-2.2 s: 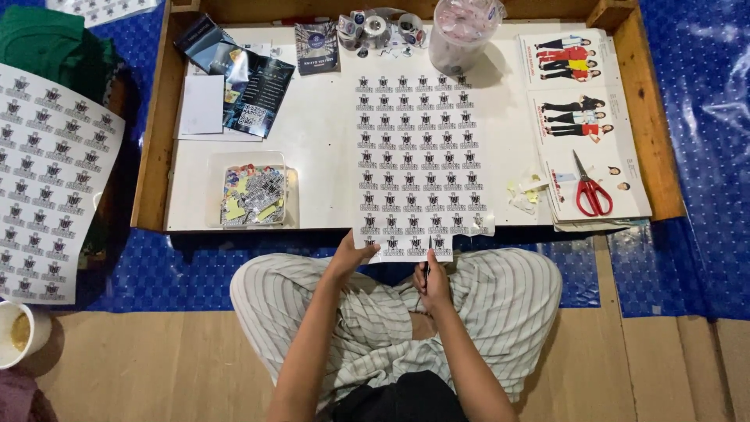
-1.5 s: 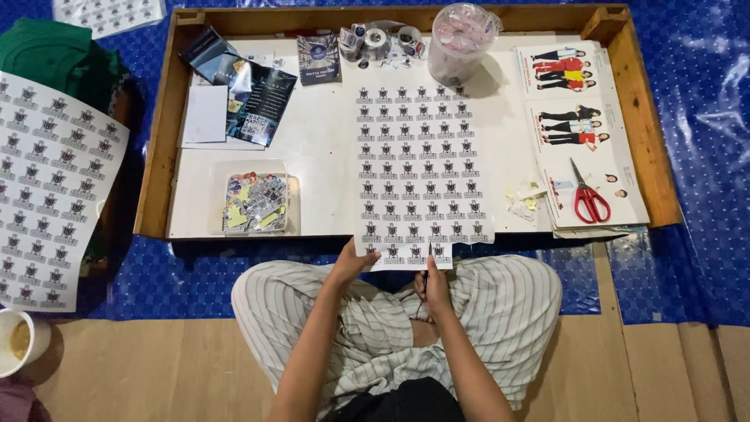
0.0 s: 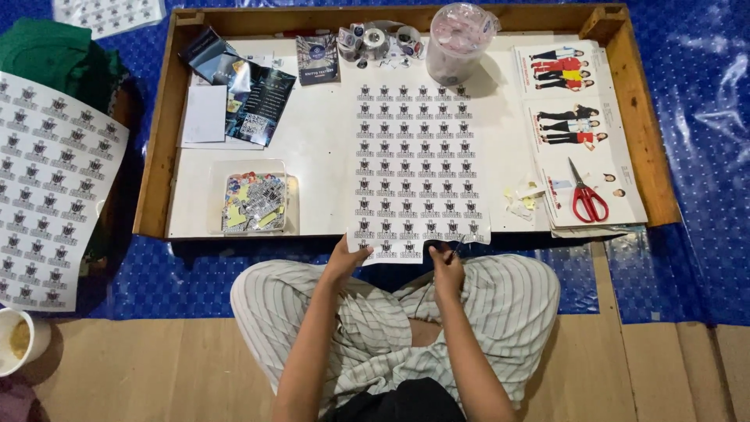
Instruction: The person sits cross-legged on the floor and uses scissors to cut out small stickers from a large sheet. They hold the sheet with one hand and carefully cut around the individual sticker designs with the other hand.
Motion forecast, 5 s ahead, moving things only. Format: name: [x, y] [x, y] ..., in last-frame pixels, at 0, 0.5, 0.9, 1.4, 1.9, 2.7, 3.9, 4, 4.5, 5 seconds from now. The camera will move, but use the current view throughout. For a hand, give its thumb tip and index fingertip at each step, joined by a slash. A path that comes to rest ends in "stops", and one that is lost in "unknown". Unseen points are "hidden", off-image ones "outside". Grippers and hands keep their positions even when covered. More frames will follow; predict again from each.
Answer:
small black scissors: [451, 254] [435, 256] [434, 258] [456, 256] [428, 263] [436, 252] [413, 285] stops
small logo sticker piece: [436, 247] [418, 252] [415, 254] [419, 254] [397, 259] stops
left hand: [373, 253]/[364, 237] [364, 245]/[341, 223] [379, 246]/[370, 224] [375, 248]/[372, 229] [395, 256]/[390, 255] [399, 264]/[400, 254] [399, 256]/[394, 254] stops
right hand: [434, 251]/[439, 253] [412, 256]/[423, 261] [418, 258]/[427, 268] [433, 254]/[444, 266] [400, 268]/[416, 274] [422, 251]/[424, 261] [420, 270]/[412, 297] stops

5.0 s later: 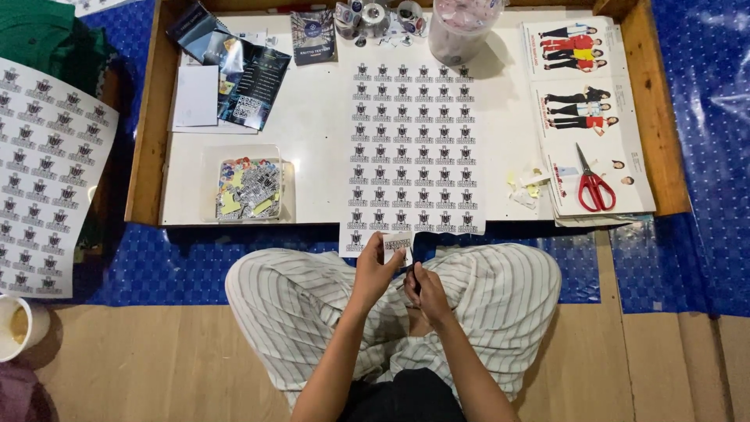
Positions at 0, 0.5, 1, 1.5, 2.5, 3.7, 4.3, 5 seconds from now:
small logo sticker piece: [397, 249] [400, 252] [404, 256] [411, 258] [412, 259] [399, 255] stops

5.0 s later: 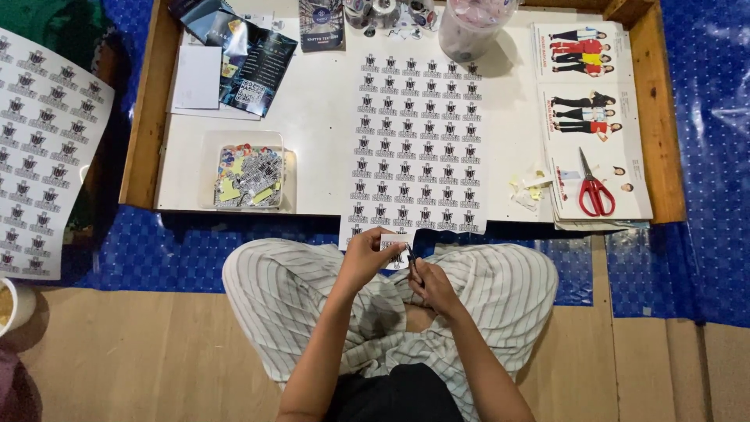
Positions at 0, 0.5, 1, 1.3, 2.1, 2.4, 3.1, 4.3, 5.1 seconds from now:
small black scissors: [414, 267] [416, 272] [417, 275] [416, 275] [422, 268] [437, 251] [439, 250] [411, 272] [416, 269]
left hand: [402, 248]/[399, 242] [408, 245]/[404, 242] [407, 245]/[402, 241] [406, 246]/[403, 240] [395, 250]/[398, 238] [405, 264]/[407, 246] [402, 245]/[395, 238] [398, 244]/[394, 240] [403, 251]/[398, 250]
right hand: [424, 254]/[421, 284] [426, 255]/[422, 281] [426, 253]/[421, 280] [427, 255]/[420, 282] [426, 254]/[431, 282] [415, 260]/[423, 260] [413, 255]/[426, 255] [416, 257]/[409, 283] [422, 256]/[417, 282]

